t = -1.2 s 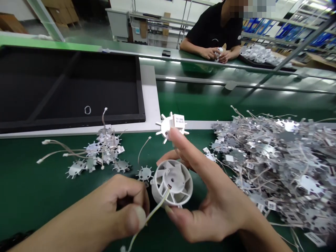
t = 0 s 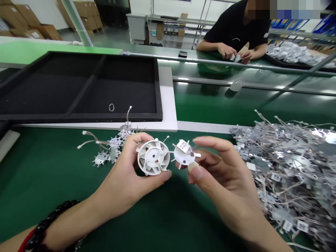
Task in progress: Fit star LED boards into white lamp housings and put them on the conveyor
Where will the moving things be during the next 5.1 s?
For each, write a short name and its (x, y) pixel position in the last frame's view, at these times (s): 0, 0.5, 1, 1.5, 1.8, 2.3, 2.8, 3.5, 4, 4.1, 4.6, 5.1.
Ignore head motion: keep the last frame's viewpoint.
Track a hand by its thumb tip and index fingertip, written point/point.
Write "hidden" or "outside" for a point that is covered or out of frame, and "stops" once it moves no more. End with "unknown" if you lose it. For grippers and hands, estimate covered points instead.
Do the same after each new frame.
white round lamp housing: (154, 157) (154, 157) (152, 159) (156, 164) (156, 164) (156, 163) (152, 161) (149, 154) (150, 153) (149, 154) stops
star LED board with wire: (185, 155) (172, 166) (166, 168) (160, 168) (161, 168) (159, 164) (156, 162) (150, 153) (151, 152) (150, 153) stops
left hand: (171, 170)/(153, 145) (168, 172)/(158, 139) (165, 174)/(156, 140) (174, 181)/(162, 147) (174, 180)/(161, 147) (173, 180)/(160, 145) (168, 173)/(154, 141) (170, 173)/(154, 137) (148, 144)/(157, 139) (151, 146)/(156, 141) (156, 154)/(150, 145) (153, 148)/(150, 141)
right hand: (186, 165)/(192, 143) (170, 180)/(173, 153) (171, 178)/(168, 159) (163, 180)/(165, 160) (164, 179)/(166, 160) (163, 179)/(175, 154) (157, 184)/(160, 197) (167, 180)/(168, 192) (167, 176)/(167, 188) (166, 178)/(168, 192) (168, 174)/(169, 186) (170, 170)/(164, 174)

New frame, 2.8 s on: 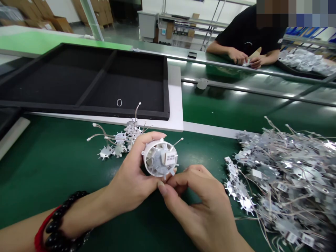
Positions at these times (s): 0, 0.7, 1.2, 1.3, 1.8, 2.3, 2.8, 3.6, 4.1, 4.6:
white round lamp housing: (160, 158) (157, 152) (159, 150) (158, 151) (156, 154) (156, 152) (159, 156) (161, 159) (160, 161) (166, 173)
star LED board with wire: (164, 160) (158, 150) (160, 149) (158, 151) (156, 151) (157, 151) (161, 155) (161, 159) (161, 161) (166, 172)
left hand: (174, 172)/(163, 139) (177, 172)/(163, 135) (159, 141)/(165, 137) (162, 143)/(164, 139) (166, 151)/(158, 142) (164, 146)/(159, 138) (165, 146)/(160, 141) (167, 150)/(171, 143) (170, 152)/(173, 150) (177, 173)/(178, 159)
right hand: (164, 181)/(167, 195) (174, 179)/(175, 190) (174, 175)/(173, 187) (172, 177)/(174, 190) (175, 173)/(175, 185) (177, 169)/(171, 172) (183, 166)/(176, 170) (175, 170)/(170, 157) (174, 176)/(174, 163) (173, 178)/(165, 173)

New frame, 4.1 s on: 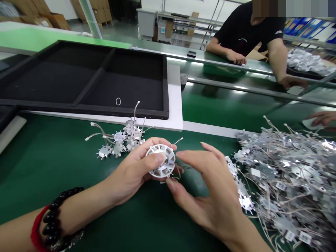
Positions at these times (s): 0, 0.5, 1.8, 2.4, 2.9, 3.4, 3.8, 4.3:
white round lamp housing: (160, 161) (166, 173) (166, 174) (162, 170) (162, 172) (161, 165) (163, 164) (172, 171)
star LED board with wire: (161, 160) (166, 171) (167, 172) (162, 169) (161, 172) (161, 165) (163, 164) (172, 170)
left hand: (169, 152)/(172, 149) (177, 173)/(177, 159) (178, 177)/(175, 160) (170, 171)/(169, 155) (172, 172)/(169, 152) (169, 161)/(171, 142) (163, 157)/(172, 142) (163, 158)/(179, 145)
right hand: (173, 175)/(174, 162) (173, 178)/(165, 172) (175, 177)/(166, 174) (186, 168)/(184, 177) (186, 170)/(185, 180) (186, 172)/(172, 171) (189, 168)/(173, 165) (164, 182)/(173, 153)

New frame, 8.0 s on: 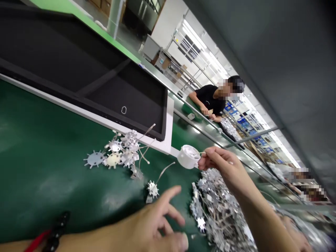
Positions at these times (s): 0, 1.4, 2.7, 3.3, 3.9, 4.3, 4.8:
white round lamp housing: (188, 157) (165, 160) (169, 168) (170, 169) (168, 166) (169, 168) (171, 169)
star LED board with wire: (153, 189) (153, 189) (189, 171) (176, 175) (176, 173) (172, 174) (168, 175)
left hand: (189, 245)/(179, 184) (164, 159)/(164, 151) (173, 174)/(168, 157) (174, 176)/(168, 158) (172, 174)/(164, 155) (172, 182)/(166, 151) (177, 182)/(168, 153)
right hand: (204, 147)/(200, 158) (174, 176)/(171, 172) (195, 175)/(190, 177) (189, 181)/(180, 187) (181, 175)/(176, 188) (179, 176)/(172, 191) (175, 179)/(172, 194)

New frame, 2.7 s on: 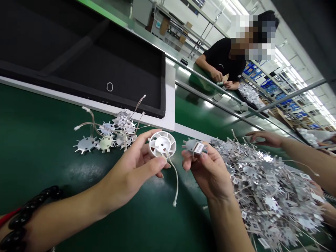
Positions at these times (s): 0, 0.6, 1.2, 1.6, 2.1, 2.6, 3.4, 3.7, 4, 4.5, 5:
white round lamp housing: (162, 146) (163, 147) (160, 144) (162, 146) (163, 147) (163, 147) (161, 147) (160, 144) (160, 145) (161, 147) (162, 156)
star LED board with wire: (193, 146) (176, 153) (177, 150) (173, 152) (168, 153) (166, 151) (162, 146) (160, 144) (160, 145) (161, 146) (162, 152)
left hand: (169, 152)/(164, 133) (170, 154)/(165, 134) (167, 152)/(159, 131) (170, 160)/(161, 127) (174, 161)/(163, 128) (168, 159)/(162, 132) (165, 145)/(159, 133) (162, 140)/(156, 132) (161, 141)/(157, 132) (163, 143)/(160, 135) (171, 153)/(167, 139)
right hand: (198, 151)/(193, 153) (190, 158)/(181, 166) (181, 152)/(177, 166) (177, 154)/(172, 169) (172, 157)/(172, 173) (171, 154)/(173, 172) (170, 155)/(174, 174) (164, 161)/(166, 156) (168, 158)/(165, 157) (172, 157)/(169, 159) (178, 158)/(174, 157)

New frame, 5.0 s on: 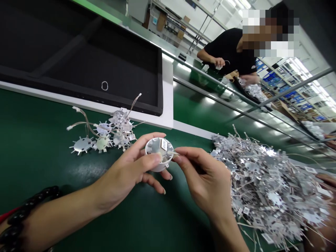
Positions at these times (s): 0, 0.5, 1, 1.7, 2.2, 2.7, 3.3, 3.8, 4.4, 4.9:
white round lamp housing: (159, 154) (158, 158) (157, 157) (163, 164) (161, 163) (160, 162) (158, 160) (158, 160) (163, 164) (161, 162)
star LED board with wire: (160, 150) (159, 153) (157, 152) (164, 164) (163, 163) (160, 158) (157, 155) (158, 155) (165, 161) (163, 158)
left hand: (167, 151)/(164, 137) (172, 155)/(168, 147) (172, 156)/(168, 145) (179, 176)/(168, 152) (176, 172)/(166, 152) (172, 163)/(170, 153) (169, 160)/(168, 150) (171, 160)/(170, 152) (187, 187)/(169, 155) (185, 180)/(169, 153)
right hand: (176, 155)/(172, 155) (181, 156)/(172, 159) (181, 164)/(170, 158) (182, 159)/(179, 170) (180, 163)/(178, 172) (185, 161)/(177, 168) (189, 166)/(173, 173) (190, 165)/(171, 169) (181, 164)/(179, 166) (186, 157)/(181, 165)

